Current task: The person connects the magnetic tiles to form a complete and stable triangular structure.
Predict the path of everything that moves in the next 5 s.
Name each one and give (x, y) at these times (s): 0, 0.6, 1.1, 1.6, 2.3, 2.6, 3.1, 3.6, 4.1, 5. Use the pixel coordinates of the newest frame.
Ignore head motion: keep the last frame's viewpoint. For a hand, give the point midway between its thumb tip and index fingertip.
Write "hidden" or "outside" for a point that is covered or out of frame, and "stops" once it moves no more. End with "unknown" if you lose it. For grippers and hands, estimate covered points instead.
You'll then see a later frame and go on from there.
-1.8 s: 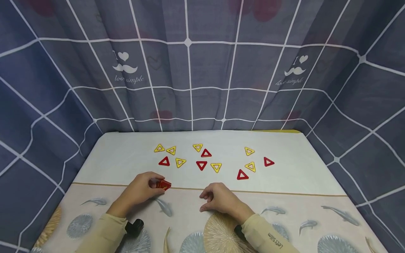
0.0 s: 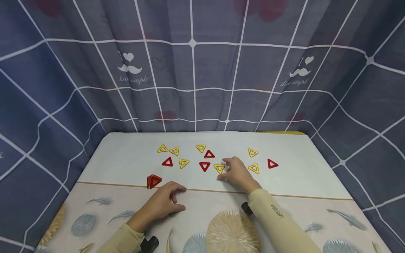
yellow triangular magnetic tile: (220, 168) (218, 169) (217, 176) (214, 187) (209, 200) stops
left hand: (183, 201) (184, 202) (183, 202) (183, 201) (184, 202) (184, 203) (184, 203) (183, 200) (197, 176) (204, 168)
right hand: (219, 171) (217, 173) (214, 181) (212, 195) (206, 205) stops

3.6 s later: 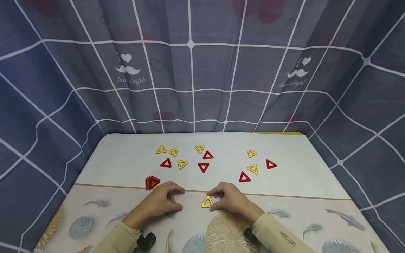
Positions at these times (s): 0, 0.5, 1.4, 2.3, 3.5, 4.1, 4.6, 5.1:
red triangular magnetic tile: (204, 167) (204, 167) (204, 167) (200, 168) (199, 175) (201, 189) (203, 196) (204, 197)
left hand: (182, 201) (196, 177) (203, 169) (200, 172) (200, 179) (202, 193) (203, 200) (203, 201)

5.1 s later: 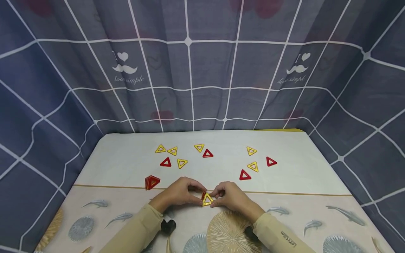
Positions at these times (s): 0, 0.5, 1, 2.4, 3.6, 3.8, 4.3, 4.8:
right hand: (209, 204) (209, 203) (209, 203) (209, 165) (205, 155) (204, 156) (205, 158) (205, 162)

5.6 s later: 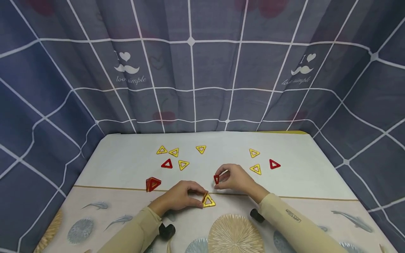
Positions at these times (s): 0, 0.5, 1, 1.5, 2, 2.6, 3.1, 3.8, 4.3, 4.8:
red triangular magnetic tile: (216, 179) (217, 193) (214, 195) (213, 197) (213, 197) (213, 198) (211, 204) stops
left hand: (205, 202) (204, 200) (204, 199) (204, 201) (204, 201) (203, 198) (203, 199) (202, 193) (199, 160) (200, 150)
right hand: (213, 185) (214, 198) (213, 201) (211, 202) (210, 202) (210, 202) (211, 205) stops

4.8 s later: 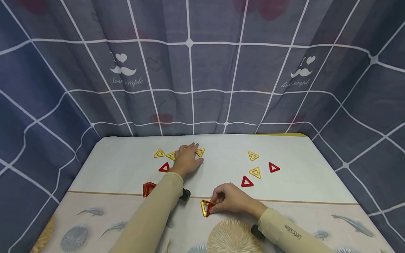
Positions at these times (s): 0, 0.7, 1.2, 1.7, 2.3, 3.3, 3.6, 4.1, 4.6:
yellow triangular magnetic tile with red back: (201, 153) (201, 153) (200, 153) (197, 156) (197, 159) (199, 185) (200, 195) (203, 200) (203, 200)
left hand: (198, 153) (199, 154) (199, 155) (200, 160) (199, 162) (200, 189) (202, 200) (204, 204) (206, 205)

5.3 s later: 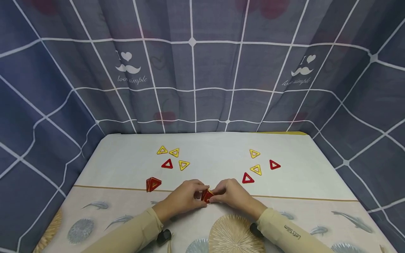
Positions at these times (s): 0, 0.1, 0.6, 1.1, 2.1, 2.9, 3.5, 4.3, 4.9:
yellow triangular magnetic tile: (207, 196) (207, 196) (208, 196) (193, 195) (169, 188) stops
red triangular magnetic tile: (209, 193) (209, 193) (209, 193) (195, 193) (169, 187) stops
red triangular magnetic tile: (209, 197) (209, 197) (210, 197) (196, 197) (171, 188) stops
yellow triangular magnetic tile with red back: (204, 195) (204, 195) (205, 195) (190, 194) (166, 189) stops
red triangular magnetic tile: (248, 179) (248, 179) (248, 179) (248, 179) (248, 179) (248, 179) (247, 179) (240, 186) (231, 194)
left hand: (208, 199) (208, 198) (208, 198) (193, 199) (176, 180) (203, 191) (202, 196) (202, 198) (206, 199)
right hand: (208, 201) (208, 200) (209, 201) (214, 202) (233, 194) (244, 180) (244, 181) (239, 189) (229, 196)

